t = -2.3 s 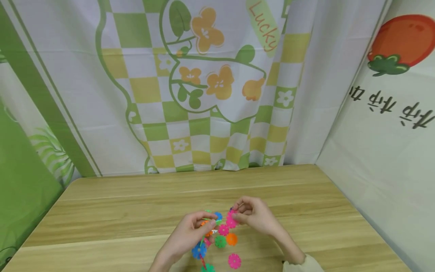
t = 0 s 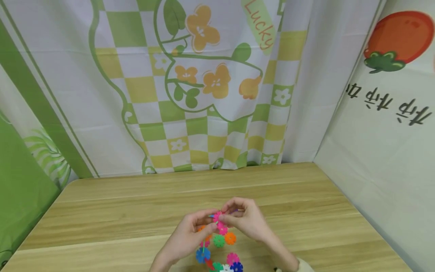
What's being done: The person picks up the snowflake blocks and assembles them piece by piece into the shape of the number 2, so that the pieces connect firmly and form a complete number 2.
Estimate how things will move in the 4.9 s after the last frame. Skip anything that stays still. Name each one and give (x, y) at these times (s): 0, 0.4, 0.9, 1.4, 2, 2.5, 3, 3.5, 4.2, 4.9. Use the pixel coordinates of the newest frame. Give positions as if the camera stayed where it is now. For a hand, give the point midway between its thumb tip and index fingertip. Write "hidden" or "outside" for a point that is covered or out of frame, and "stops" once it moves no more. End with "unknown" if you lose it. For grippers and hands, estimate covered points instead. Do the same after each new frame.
pink snowflake block: (229, 223) (229, 223) (229, 223) (228, 223) (229, 222) (230, 222) (231, 224) (226, 212) (225, 216) (225, 218)
right hand: (223, 215) (228, 205) (228, 217) (229, 223) (229, 222) (231, 223) (232, 219) (227, 207) (226, 213) (226, 219)

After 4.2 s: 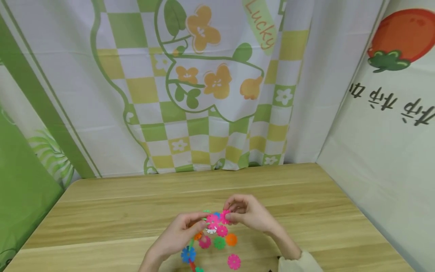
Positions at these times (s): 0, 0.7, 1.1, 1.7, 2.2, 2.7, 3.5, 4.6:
multicolored snowflake block chain: (196, 237) (197, 239) (195, 235) (193, 232) (193, 232) (194, 231) (202, 243) (200, 247)
left hand: (214, 217) (215, 222) (215, 222) (215, 219) (214, 218) (214, 218) (219, 220) (223, 221)
right hand: (227, 214) (226, 220) (227, 221) (226, 220) (226, 218) (225, 215) (225, 216) (221, 220)

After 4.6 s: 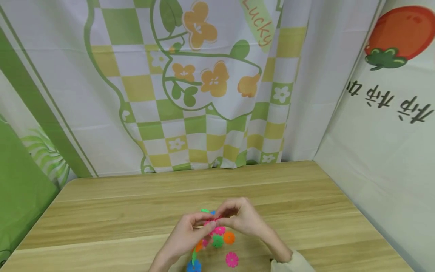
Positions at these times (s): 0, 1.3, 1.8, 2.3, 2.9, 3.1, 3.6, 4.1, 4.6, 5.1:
pink snowflake block: (209, 225) (205, 232) (204, 232) (206, 231) (204, 231) (204, 231) (204, 231) (206, 233) stops
purple snowflake block: hidden (231, 209) (232, 209) (234, 210) (223, 206) (222, 209) (220, 210) stops
right hand: (218, 219) (233, 210) (233, 209) (236, 208) (227, 202) (225, 203) (223, 205) stops

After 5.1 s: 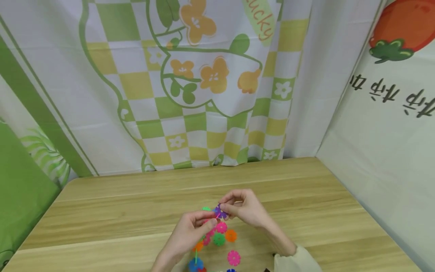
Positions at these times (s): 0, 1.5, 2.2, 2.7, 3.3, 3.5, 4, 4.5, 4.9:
multicolored snowflake block chain: (197, 246) (196, 250) (195, 250) (195, 252) (196, 251) (196, 251) (194, 252) (194, 252) (197, 255)
pink snowflake block: (217, 219) (215, 221) (214, 220) (216, 222) (219, 225) (218, 224) (217, 224) (218, 225) (218, 228)
orange snowflake block: (231, 236) (231, 234) (230, 211) (230, 207) (228, 209) (228, 209) (227, 210) stops
right hand: (223, 205) (234, 231) (232, 207) (233, 204) (231, 206) (231, 205) (230, 206) stops

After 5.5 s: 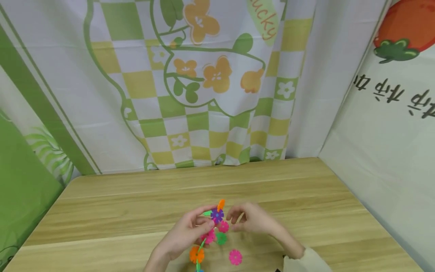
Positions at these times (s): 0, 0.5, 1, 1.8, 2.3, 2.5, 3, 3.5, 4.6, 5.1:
pink snowflake block: (215, 224) (214, 224) (214, 224) (215, 226) (217, 229) stops
purple snowflake block: (217, 215) (216, 215) (216, 216) (217, 218) (219, 221) stops
orange snowflake block: (221, 205) (220, 205) (220, 205) (221, 208) (225, 210) (226, 212) stops
pink snowflake block: (235, 257) (234, 257) (235, 254) (231, 202) (233, 201) (234, 203) (235, 205) stops
left hand: (219, 213) (219, 213) (219, 212) (221, 215) (224, 218) (225, 219) (226, 220) (226, 220) (226, 220) (223, 218)
right hand: (232, 223) (235, 254) (236, 253) (233, 198) (235, 196) (235, 198) (234, 200) stops

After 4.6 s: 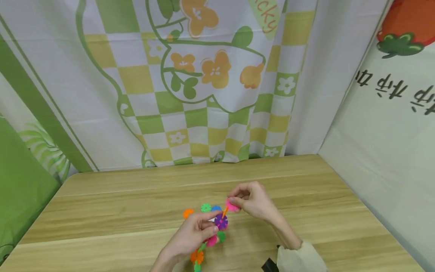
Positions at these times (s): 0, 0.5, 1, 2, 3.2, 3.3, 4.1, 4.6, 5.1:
multicolored snowflake block chain: (197, 257) (197, 255) (199, 256) (198, 253) (199, 256) (199, 256) (200, 250) (194, 227) (187, 215)
pink snowflake block: (211, 240) (210, 238) (213, 240) (212, 236) (214, 240) (214, 240) (216, 237) (214, 224) (204, 226)
pink snowflake block: (217, 230) (216, 229) (218, 231) (217, 226) (220, 231) (221, 230) (224, 229) (223, 223) (211, 230)
purple snowflake block: (221, 222) (221, 220) (223, 222) (222, 217) (227, 223) (227, 223) (232, 225) (232, 221) (217, 235)
orange snowflake block: (226, 212) (227, 212) (228, 212) (228, 207) hidden hidden hidden (240, 219) (226, 239)
pink snowflake block: (232, 205) (234, 206) (232, 204) (232, 200) (241, 213) (241, 212) (246, 217) (247, 217) (233, 240)
left hand: (224, 218) (222, 216) (226, 226) (222, 217) (225, 220) (225, 219) (203, 249) (201, 223) (194, 208)
right hand: (232, 200) (232, 201) (230, 198) (231, 188) (226, 218) (227, 218) (232, 220) (231, 215) (217, 228)

